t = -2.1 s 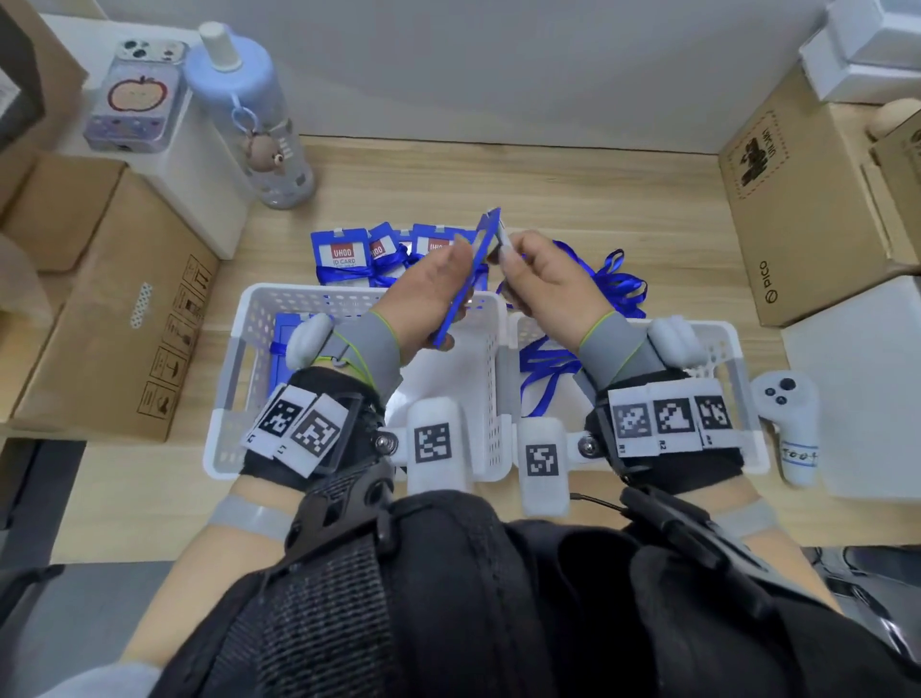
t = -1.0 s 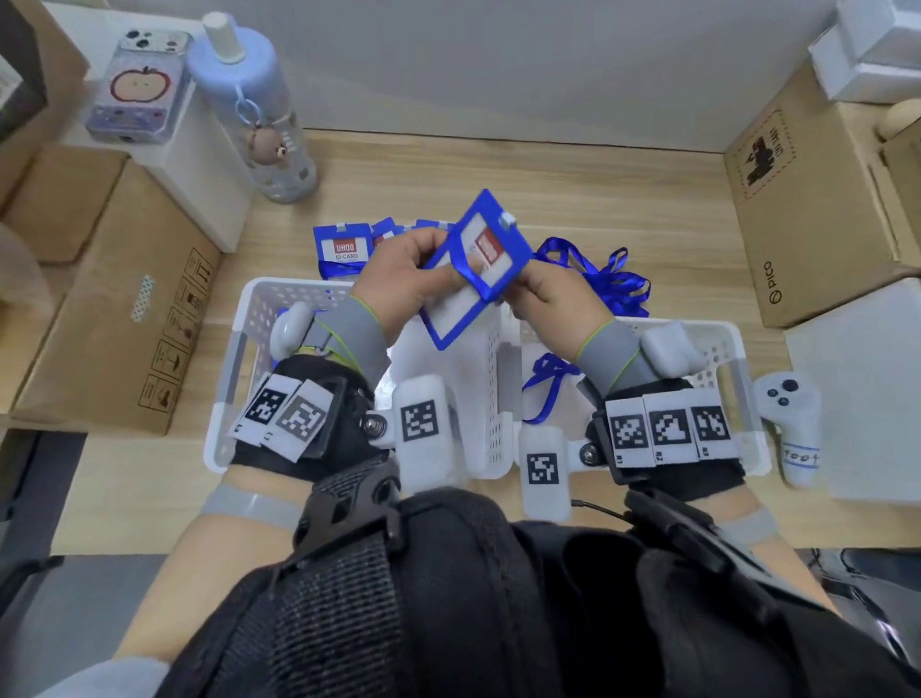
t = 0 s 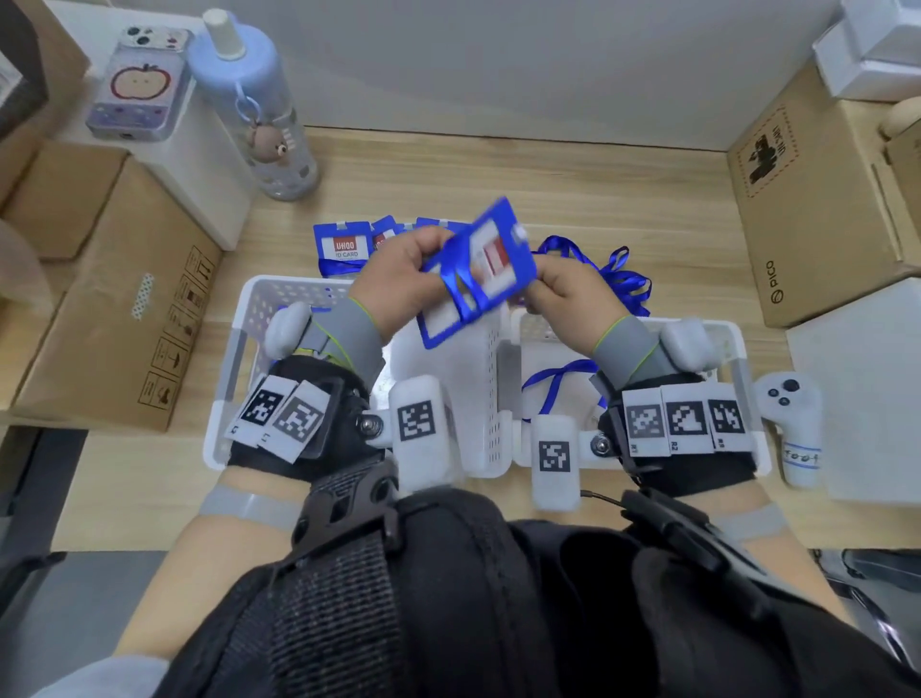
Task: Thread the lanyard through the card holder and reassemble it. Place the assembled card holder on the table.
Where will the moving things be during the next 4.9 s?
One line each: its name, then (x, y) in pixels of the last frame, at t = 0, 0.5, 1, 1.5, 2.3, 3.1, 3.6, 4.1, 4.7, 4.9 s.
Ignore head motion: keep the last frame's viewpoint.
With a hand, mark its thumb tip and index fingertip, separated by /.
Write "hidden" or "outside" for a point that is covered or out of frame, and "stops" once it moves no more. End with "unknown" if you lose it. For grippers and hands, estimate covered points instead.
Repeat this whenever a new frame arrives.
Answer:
blue ID card holder with lanyard: (473, 275) (464, 280) (472, 274) (463, 272) (417, 267) (400, 191) (403, 227) (404, 238) (401, 251) (401, 251)
plain blue card holder: (283, 342) (283, 342) (283, 342) (283, 342) hidden hidden hidden hidden (323, 339) (313, 338)
blue lanyard with white clip: (281, 343) (281, 343) (281, 343) (281, 343) hidden hidden hidden hidden hidden (319, 348)
left hand: (490, 283)/(476, 259) (476, 276)/(452, 269) (481, 262)/(456, 261) (453, 247)/(454, 256) (394, 263)/(405, 275) (381, 222)/(383, 191) (367, 250)/(380, 238) (363, 252)/(373, 242) (312, 323)/(303, 316) (302, 355)/(278, 340)
right hand: (508, 275)/(501, 302) (492, 279)/(486, 272) (504, 259)/(508, 223) (456, 300)/(458, 236) (437, 282)/(457, 277) (447, 213)/(462, 206) (443, 258)/(446, 246) (441, 267)/(441, 253) (432, 268)/(424, 257) (430, 284)/(422, 274)

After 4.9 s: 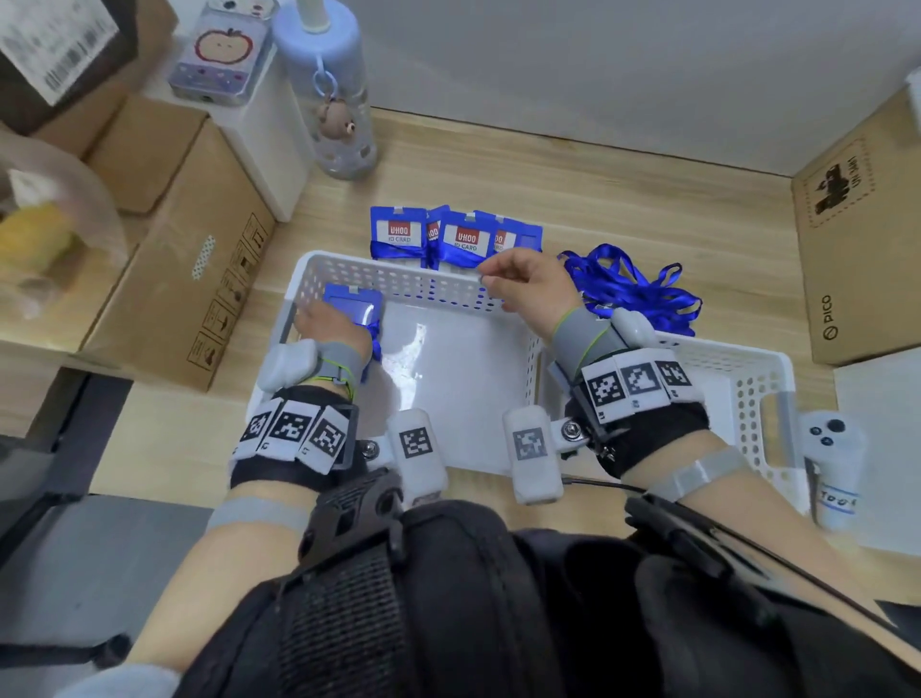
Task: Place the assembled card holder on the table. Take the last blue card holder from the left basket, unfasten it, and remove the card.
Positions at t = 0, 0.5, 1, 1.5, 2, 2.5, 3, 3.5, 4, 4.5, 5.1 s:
plain blue card holder: (358, 318) (380, 352) (459, 319) (494, 293) (501, 293) (510, 300) (502, 310) (499, 334) (460, 337) (494, 333) (510, 327)
blue lanyard with white clip: (370, 330) (386, 352) (461, 296) (497, 280) (509, 289) (513, 295) (518, 303) (548, 302) (521, 346) (528, 390) (536, 377)
left hand: (345, 333)/(322, 315) (362, 352)/(364, 346) (443, 306)/(428, 302) (497, 285)/(469, 252) (494, 279)/(494, 245) (516, 299)/(501, 260) (497, 279)/(486, 271) (491, 315)/(469, 328) (465, 315)/(472, 270) (500, 317)/(503, 291) (548, 295)/(528, 233)
right hand: (484, 278)/(478, 268) (484, 300)/(481, 293) (472, 286)/(480, 290) (513, 281)/(543, 275) (501, 289)/(531, 305) (526, 290)/(515, 289) (520, 281)/(536, 288) (592, 239)/(591, 252) (535, 284)/(547, 293) (531, 269)/(510, 276) (558, 238)/(560, 299)

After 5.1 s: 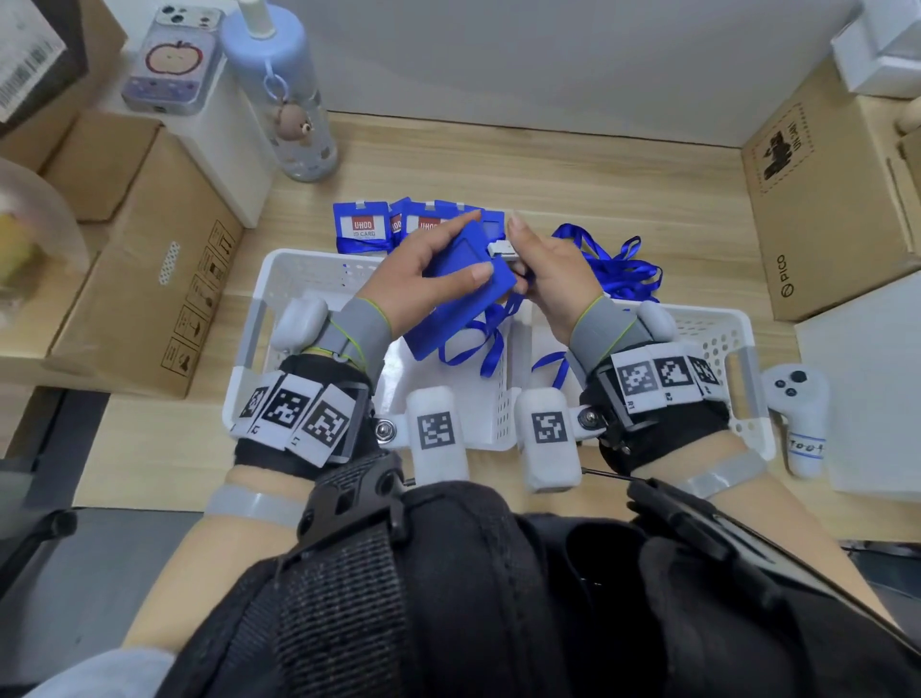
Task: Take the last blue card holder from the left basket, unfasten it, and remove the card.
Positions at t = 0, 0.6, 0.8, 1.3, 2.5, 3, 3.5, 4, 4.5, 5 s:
plain blue card holder: (459, 291) (456, 287) (456, 269) (445, 242) (491, 288) (453, 236) (444, 233) (441, 238) (465, 261) (475, 286)
blue lanyard with white clip: (482, 331) (486, 333) (484, 337) (477, 327) (498, 339) (518, 288) (552, 197) (581, 252) (595, 256) (595, 256)
blue lanyard with white clip: (553, 367) (553, 367) (553, 367) (553, 367) (553, 367) (553, 367) (553, 367) (553, 367) (553, 367) (574, 364)
left hand: (500, 264)/(480, 210) (494, 321)/(472, 265) (481, 309)/(458, 244) (487, 287)/(466, 218) (510, 331)/(545, 273) (480, 253)/(510, 196) (482, 234)/(487, 196) (476, 236)/(479, 206) (501, 263)/(502, 230) (510, 284)/(510, 254)
right hand: (507, 212)/(514, 270) (492, 228)/(503, 264) (488, 233)/(503, 274) (507, 233)/(509, 263) (552, 210)/(541, 226) (521, 264)/(502, 289) (556, 222)/(568, 223) (589, 274)/(603, 265) (606, 297)/(596, 290) (622, 387)/(589, 387)

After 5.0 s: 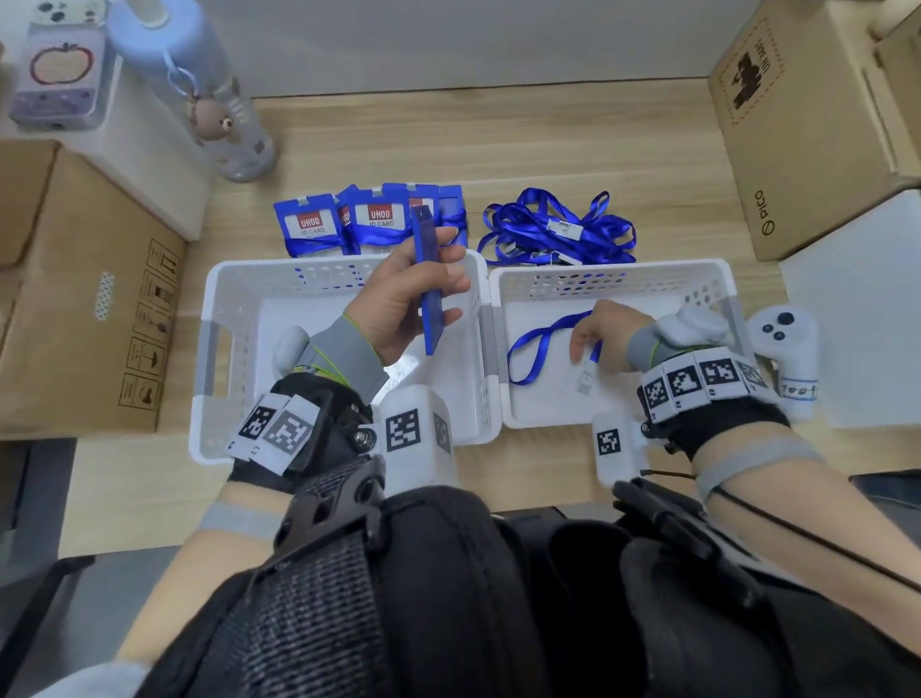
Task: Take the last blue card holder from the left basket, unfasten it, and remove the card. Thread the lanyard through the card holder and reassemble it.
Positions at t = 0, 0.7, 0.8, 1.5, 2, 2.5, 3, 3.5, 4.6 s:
plain blue card holder: (427, 279) (436, 288) (446, 282) (454, 281) (456, 288) (455, 288) (452, 272) (436, 257) (446, 291)
blue lanyard with white clip: (551, 341) (544, 336) (549, 333) (543, 352) (542, 354) (540, 356) (539, 353) (455, 241) (455, 279)
left hand: (462, 274)/(463, 237) (480, 309)/(470, 252) (484, 324)/(465, 246) (478, 337)/(456, 235) (460, 338)/(453, 244) (456, 333)/(450, 238) (490, 308)/(462, 233) (440, 253)/(415, 247) (455, 281)/(446, 263)
right hand: (605, 355)/(572, 359) (530, 299)/(532, 280) (518, 281)/(521, 253) (482, 280)/(479, 270) (482, 287)/(475, 275) (470, 254)/(489, 266) (487, 227)/(498, 228) (435, 300)/(460, 314) (447, 318)/(453, 311)

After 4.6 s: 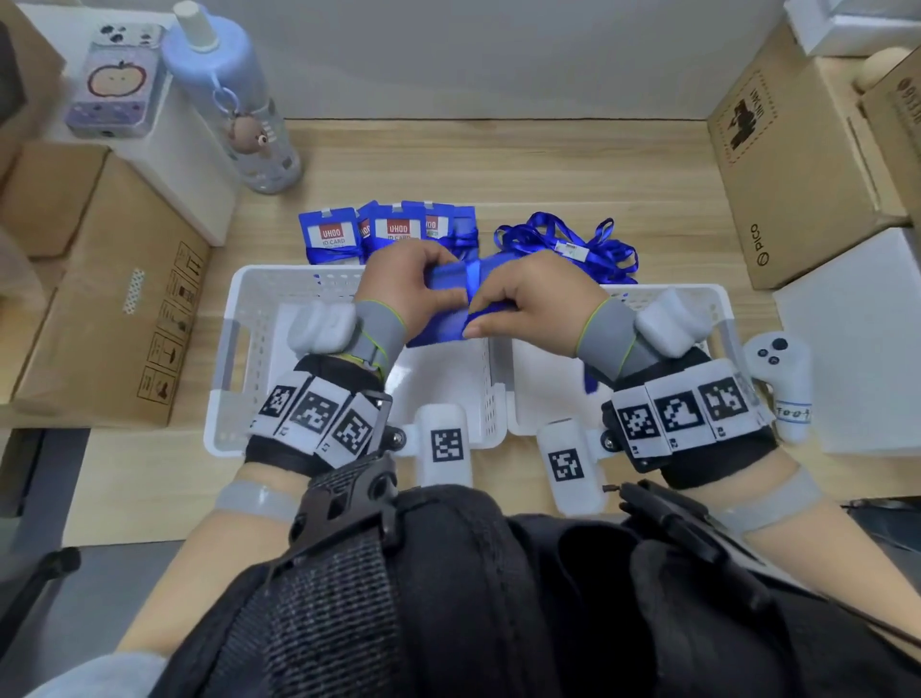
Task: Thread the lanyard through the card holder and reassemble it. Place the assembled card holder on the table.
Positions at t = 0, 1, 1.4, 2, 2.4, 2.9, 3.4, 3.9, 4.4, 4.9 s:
plain blue card holder: (460, 299) (451, 286) (455, 266) (454, 296) (439, 291) (419, 281) (351, 292) (322, 342) stops
blue lanyard with white clip: (473, 284) (456, 279) (456, 252) (448, 285) (440, 279) (426, 268) (343, 280) (315, 335) stops
left hand: (469, 291)/(461, 274) (443, 285)/(432, 283) (461, 261)/(434, 264) (438, 291)/(440, 295) (424, 291)/(433, 298) (409, 287)/(422, 267) (261, 273)/(263, 216) (253, 277)/(271, 257) (266, 268)/(269, 239) (316, 243)/(305, 226)
right hand: (461, 323)/(466, 318) (482, 268)/(481, 270) (485, 247)/(496, 232) (444, 310)/(458, 293) (454, 306)/(484, 297) (458, 257)/(483, 265) (358, 269)/(379, 262) (322, 317)/(331, 307) (331, 294)/(327, 292) (410, 238)/(424, 221)

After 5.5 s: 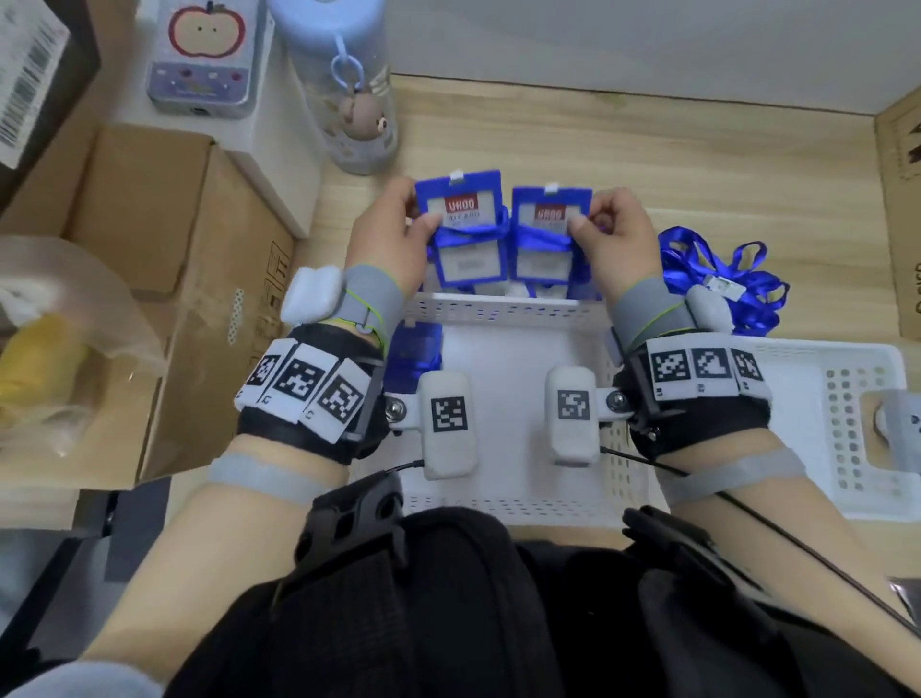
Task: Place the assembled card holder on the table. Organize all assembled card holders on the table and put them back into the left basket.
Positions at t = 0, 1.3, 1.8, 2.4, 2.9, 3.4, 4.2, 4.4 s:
blue ID card holder with lanyard: (547, 236) (519, 379) (524, 363) stops
blue ID card holder with lanyard: (465, 229) (457, 381) (465, 355) stops
blue ID card holder with lanyard: (490, 240) (490, 240) (491, 256) (501, 229) (426, 370) (402, 428) (399, 445) (399, 445)
blue ID card holder with lanyard: (571, 243) (571, 243) (555, 251) (572, 233) (523, 369) (474, 441) stops
left hand: (429, 209)/(431, 198) (453, 330)/(430, 345) (460, 227)/(445, 195) (477, 186)/(492, 174) (437, 307)/(454, 296) (413, 382)/(415, 386) (442, 238)/(427, 195) (435, 227)/(433, 200)
right hand: (571, 215)/(589, 214) (535, 344)/(542, 350) (571, 244)/(590, 223) (592, 210)/(607, 203) (540, 326)/(551, 315) (490, 410)/(495, 400) (518, 241)/(533, 194) (519, 234)/(519, 197)

